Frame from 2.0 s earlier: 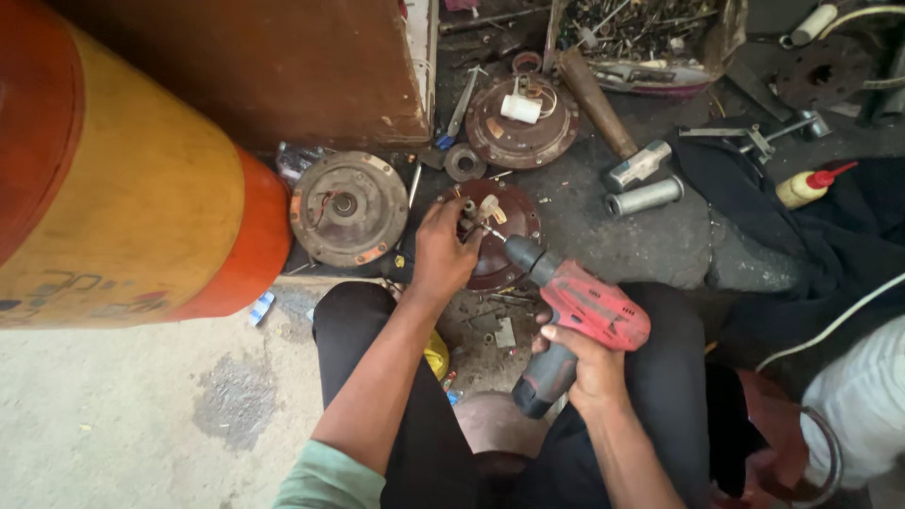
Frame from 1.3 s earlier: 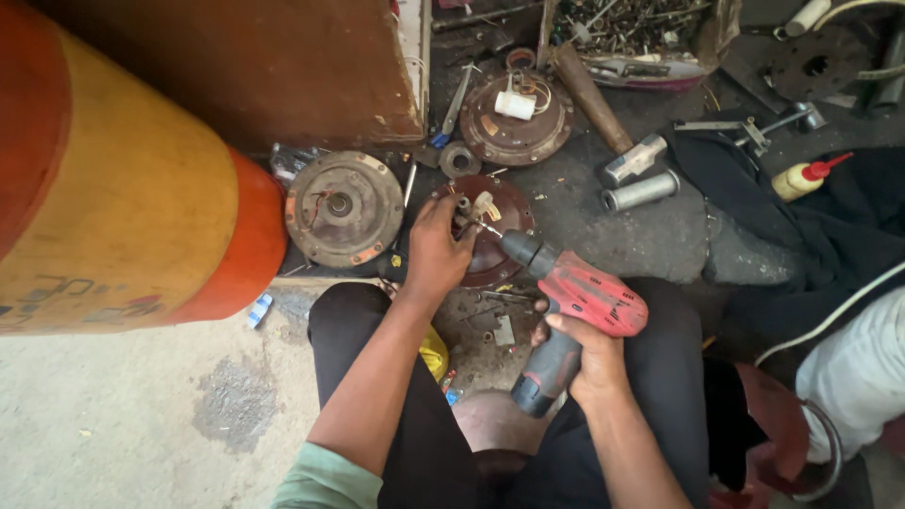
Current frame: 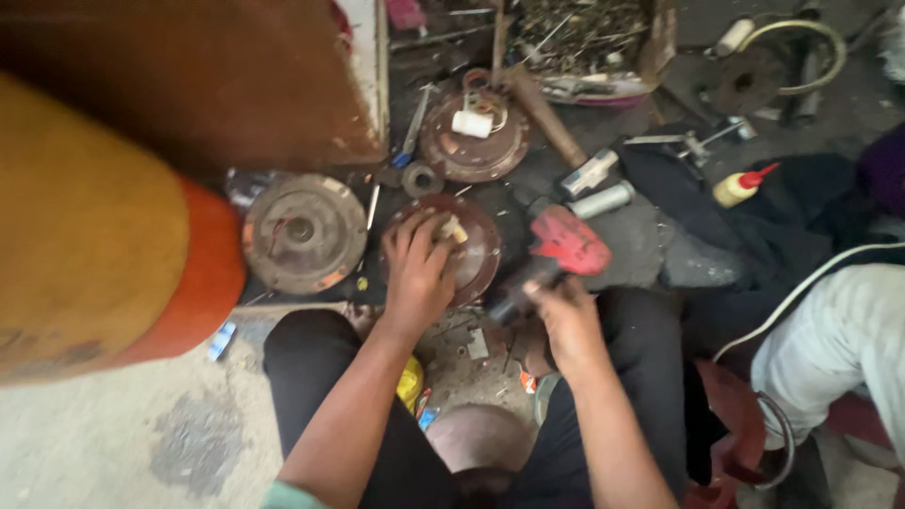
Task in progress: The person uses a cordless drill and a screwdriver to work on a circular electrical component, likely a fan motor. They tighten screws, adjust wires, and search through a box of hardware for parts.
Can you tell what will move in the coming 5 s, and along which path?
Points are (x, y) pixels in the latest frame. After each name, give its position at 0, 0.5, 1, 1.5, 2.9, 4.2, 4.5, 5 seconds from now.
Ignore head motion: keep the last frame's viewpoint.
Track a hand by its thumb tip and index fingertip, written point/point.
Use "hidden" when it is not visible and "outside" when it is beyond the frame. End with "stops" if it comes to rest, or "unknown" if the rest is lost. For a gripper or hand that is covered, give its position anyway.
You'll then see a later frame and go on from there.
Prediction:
black cloth: (742, 223) (742, 223) (749, 215) (770, 147) (699, 168) stops
left hand: (456, 259)/(456, 241) (528, 283)/(521, 237) (503, 255)/(497, 219) (507, 251)/(499, 218) (436, 267)/(419, 256) (435, 261)/(423, 237) (430, 263)/(419, 236) (435, 264)/(425, 246)
right hand: (537, 285)/(541, 270) (584, 273)/(581, 262) (645, 180)/(674, 132) (801, 107)/(824, 96) (470, 267)/(472, 255) (444, 247)/(458, 223) (446, 254)/(442, 212) (450, 249)/(459, 228)

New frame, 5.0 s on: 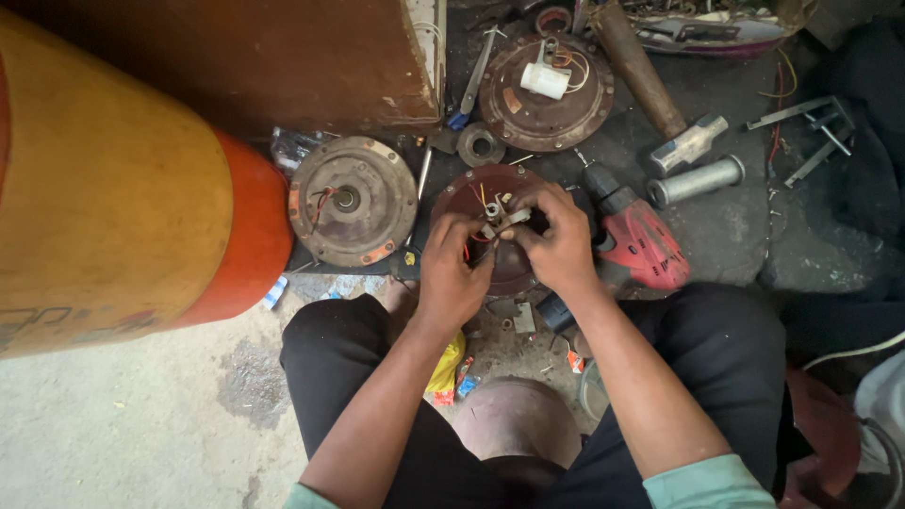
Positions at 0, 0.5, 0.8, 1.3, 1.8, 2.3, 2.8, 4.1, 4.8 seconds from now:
red and black cordless drill: (639, 240) (639, 240) (639, 240) (639, 240) (639, 240) (639, 240) (635, 248) (622, 322) (618, 317)
left hand: (490, 248)/(481, 227) (503, 241)/(482, 230) (499, 236)/(474, 214) (490, 238)/(477, 213) (488, 238)/(478, 213) (489, 237)/(477, 214) (498, 233)/(481, 225) (493, 232)/(478, 211) (491, 230)/(478, 218)
right hand: (508, 231)/(520, 208) (514, 232)/(511, 191) (507, 225)/(524, 200) (505, 231)/(507, 216) (501, 233)/(504, 217) (504, 235)/(513, 221) (593, 275)/(599, 268) (582, 352)/(602, 315) (579, 350)/(589, 307)

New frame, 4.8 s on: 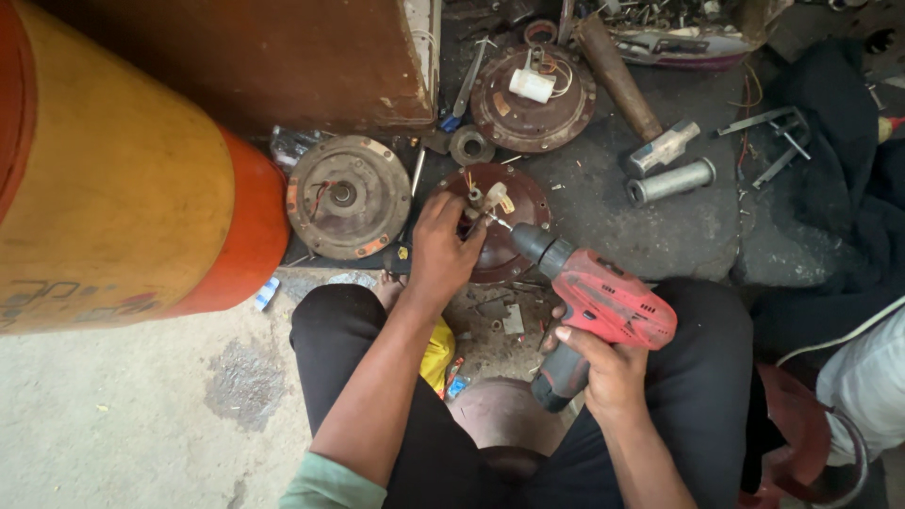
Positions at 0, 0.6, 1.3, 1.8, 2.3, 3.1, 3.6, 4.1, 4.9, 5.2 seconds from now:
red and black cordless drill: (600, 304) (589, 302) (629, 254) (616, 235) stops
long yellow screwdriver with green handle: hidden hidden hidden outside (201, 205) (583, 327) (553, 328) stops
left hand: (481, 223)/(469, 211) (477, 220)/(462, 201) (486, 226)/(478, 191) (325, 198)/(279, 150) outside (489, 252)/(482, 215) (476, 226)/(471, 185) stops
right hand: (563, 335)/(573, 295) (548, 329)/(561, 286) (628, 295)/(628, 290) (588, 290)/(593, 277) (580, 300)/(586, 278) (643, 417)/(636, 382) (619, 434)/(625, 393) (624, 431)/(629, 389) (615, 411)/(628, 382) (626, 406)/(622, 391)

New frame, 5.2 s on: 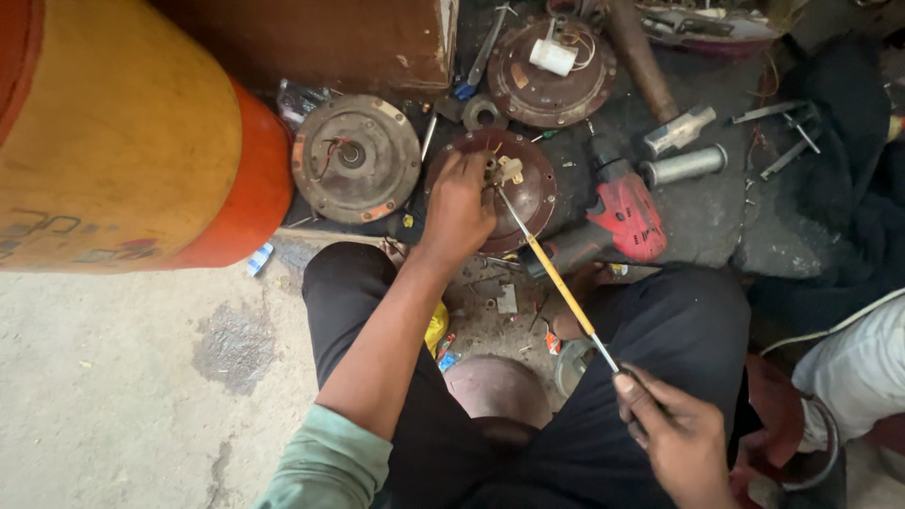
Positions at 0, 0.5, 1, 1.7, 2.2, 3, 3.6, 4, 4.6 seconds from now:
long yellow screwdriver with green handle: (566, 293) (568, 295) (564, 278) (563, 261) (562, 278) (448, 353) (462, 364) (532, 336) (560, 302)
metal clamp with white wire connector: (505, 173) (506, 175) (501, 168) (495, 157) stops
left hand: (484, 195)/(488, 154) (482, 195)/(487, 159) (479, 188)/(482, 152) (473, 181)/(476, 143) (521, 254)/(523, 240) (416, 368)/(415, 364) (427, 374)/(436, 362) (499, 334)/(518, 309) (484, 182)/(483, 139)
right hand: (622, 382)/(617, 368) (633, 379)/(608, 383) (604, 378)/(611, 352) (637, 348)/(603, 352) (591, 407)/(596, 370) (588, 383)/(594, 336) (578, 384)/(562, 352) (591, 407)/(571, 371) (588, 400)/(590, 359)

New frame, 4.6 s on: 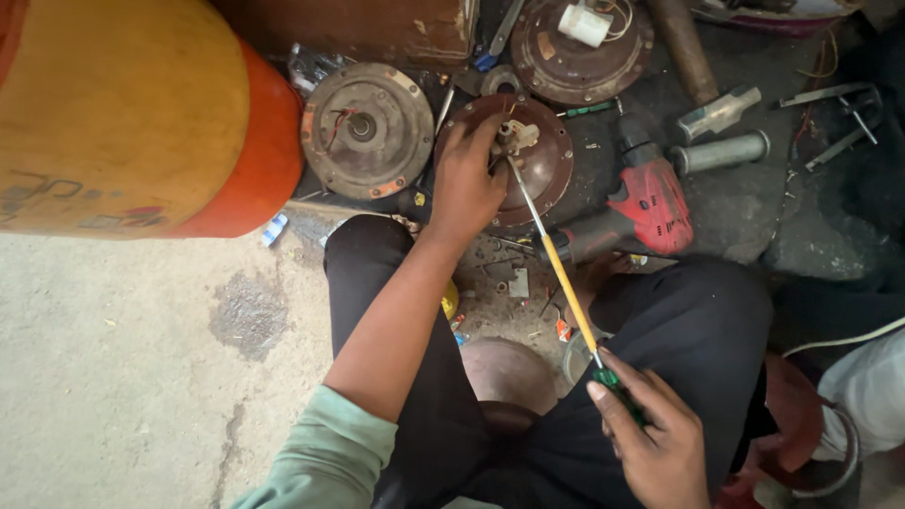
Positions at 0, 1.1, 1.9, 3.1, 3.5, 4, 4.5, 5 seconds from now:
right hand: (593, 394)/(600, 352) (606, 390)/(593, 360) (624, 386)/(602, 359) (615, 377)/(606, 362) (615, 376)/(608, 361) (598, 373)/(598, 348) (608, 371)/(581, 355) (587, 379)/(590, 362)

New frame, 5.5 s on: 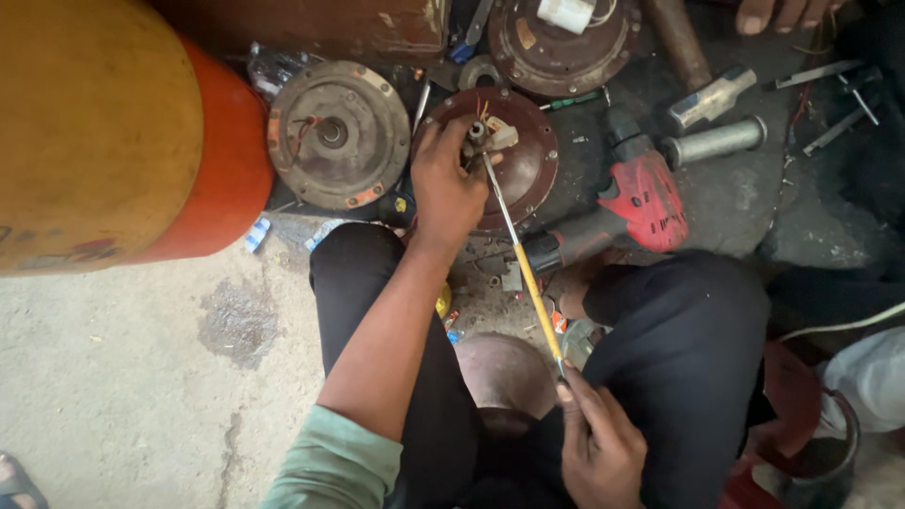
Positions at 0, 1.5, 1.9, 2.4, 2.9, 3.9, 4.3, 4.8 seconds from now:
long yellow screwdriver with green handle: (540, 304) (542, 301) (541, 302) (534, 301) (537, 297) (548, 297) (552, 297) (556, 292)
right hand: (563, 389)/(571, 361) (567, 385)/(574, 358) (572, 384)/(568, 365) (573, 376)/(549, 363) (567, 382)/(567, 367) (576, 390)/(584, 365) (581, 389)/(588, 366) (584, 371)/(604, 349)

